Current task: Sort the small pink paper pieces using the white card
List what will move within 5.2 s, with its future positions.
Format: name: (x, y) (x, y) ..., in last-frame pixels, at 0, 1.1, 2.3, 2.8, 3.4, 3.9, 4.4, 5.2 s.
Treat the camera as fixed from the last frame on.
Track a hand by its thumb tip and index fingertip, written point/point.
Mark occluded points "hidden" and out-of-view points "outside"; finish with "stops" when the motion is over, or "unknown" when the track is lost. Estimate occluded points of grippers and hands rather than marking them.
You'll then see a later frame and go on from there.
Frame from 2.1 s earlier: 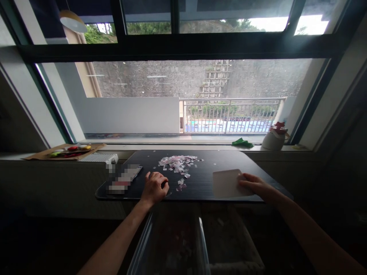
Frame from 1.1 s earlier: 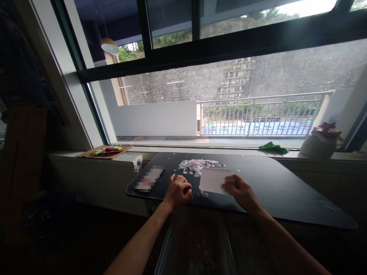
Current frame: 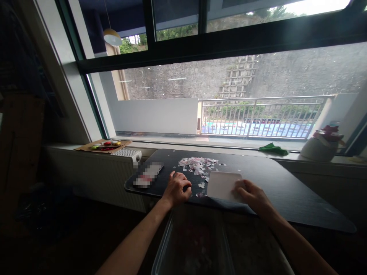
white card: (224, 186) (217, 190) (216, 185) (215, 190) (220, 181) (224, 180) (221, 187) (230, 179)
left hand: (190, 188)/(191, 188) (189, 188)/(191, 188) (189, 188)/(191, 188) (189, 187)/(191, 188) (189, 189)/(192, 188) (197, 196)/(201, 195) stops
right hand: (234, 187)/(232, 184) (226, 189)/(225, 186) (225, 186)/(224, 183) (224, 189)/(223, 187) (229, 182)/(228, 179) (233, 183)/(232, 180) (234, 188)/(232, 185) (241, 182)/(239, 180)

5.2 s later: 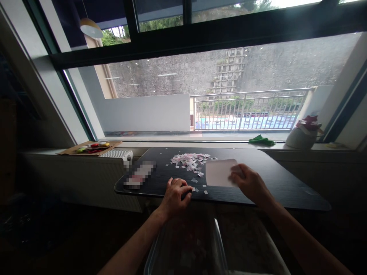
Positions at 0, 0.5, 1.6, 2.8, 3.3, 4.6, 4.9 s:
white card: (221, 173) (219, 178) (240, 181) (241, 184) (235, 186) (230, 182) (252, 182)
left hand: (190, 194)/(193, 191) (189, 195)/(193, 191) (189, 194)/(192, 191) (188, 194)/(192, 191) (189, 194)/(192, 191) (181, 185)/(184, 184) (178, 183)/(180, 182)
right hand: (231, 175)/(230, 172) (233, 176)/(231, 177) (248, 179)/(245, 179) (250, 185)/(249, 183) (246, 186)/(244, 183) (242, 183)/(243, 183) (265, 185)/(263, 183)

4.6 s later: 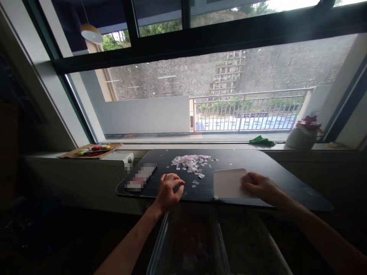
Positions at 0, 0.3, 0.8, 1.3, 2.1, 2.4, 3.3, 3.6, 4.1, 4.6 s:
white card: (231, 183) (253, 183) (252, 191) (215, 173) (211, 184) (209, 188) (208, 185) (223, 170) (216, 171) (218, 176)
left hand: (182, 187)/(185, 186) (179, 185)/(181, 184) (180, 186)/(181, 185) (180, 186)/(183, 185) (180, 186)/(183, 185) (181, 186)/(183, 185) (180, 185)/(183, 185) (181, 187)/(184, 186) (180, 187)/(183, 185) (192, 189)/(195, 187)
right hand: (243, 184)/(244, 185) (266, 186)/(264, 184) (264, 193)/(262, 190) (223, 175)/(224, 174) (220, 185)/(220, 184) (218, 187)/(217, 184) (218, 184)/(217, 182) (231, 173)/(231, 172) (223, 174)/(223, 173) (227, 178)/(226, 177)

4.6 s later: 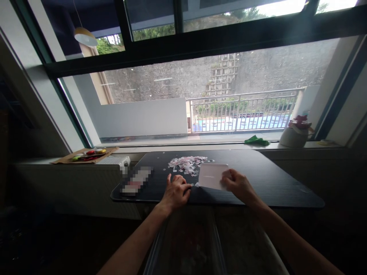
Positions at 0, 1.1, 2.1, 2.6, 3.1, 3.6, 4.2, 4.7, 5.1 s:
white card: (214, 176) (221, 177) (215, 176) (215, 174) (213, 182) (210, 186) (215, 172) (224, 172) (241, 180)
left hand: (189, 190)/(192, 188) (191, 174)/(190, 178) (182, 184)/(185, 185) stops
right hand: (223, 177)/(222, 177) (230, 180)/(229, 179) (224, 179)/(223, 177) (222, 175)/(221, 174) (222, 183)/(221, 182) (219, 187)/(219, 186) (221, 176)/(221, 175) (233, 174)/(234, 175) (252, 181)/(250, 180)

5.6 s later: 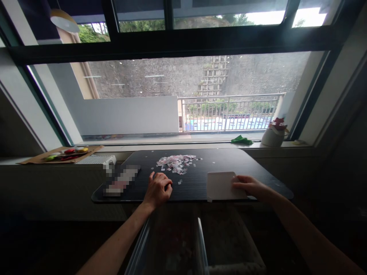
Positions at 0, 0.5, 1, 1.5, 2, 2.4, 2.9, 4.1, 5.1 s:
white card: (222, 186) (199, 171) (191, 185) (193, 186) (191, 187) (204, 167) (197, 166) (192, 168) (227, 182)
left hand: (169, 185)/(172, 186) (166, 181)/(170, 181) (165, 181)/(169, 180) (165, 181)/(170, 181) (166, 182)/(170, 181) (167, 182)/(171, 183) (163, 184)/(166, 182) stops
right hand: (231, 184)/(230, 183) (206, 174)/(206, 172) (199, 184)/(199, 182) (201, 184)/(201, 183) (198, 186)/(198, 184) (209, 170)/(209, 168) (203, 169)/(203, 169) (199, 169)/(198, 169) (237, 183)/(235, 182)

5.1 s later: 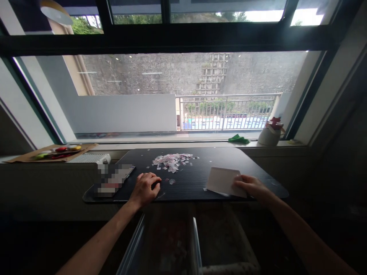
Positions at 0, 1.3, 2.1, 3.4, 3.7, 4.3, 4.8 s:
white card: (224, 181) (226, 178) (226, 178) (199, 172) (188, 176) (185, 179) (184, 185)
left hand: (159, 183)/(162, 182) (197, 199)/(197, 199) (194, 194)/(197, 195) (153, 180)/(157, 179) stops
right hand: (234, 182)/(232, 181) (235, 180)/(233, 179) (235, 180)/(233, 179) (207, 174)/(207, 174) (196, 177)/(195, 176) (192, 178)/(191, 177) (192, 182)/(192, 181)

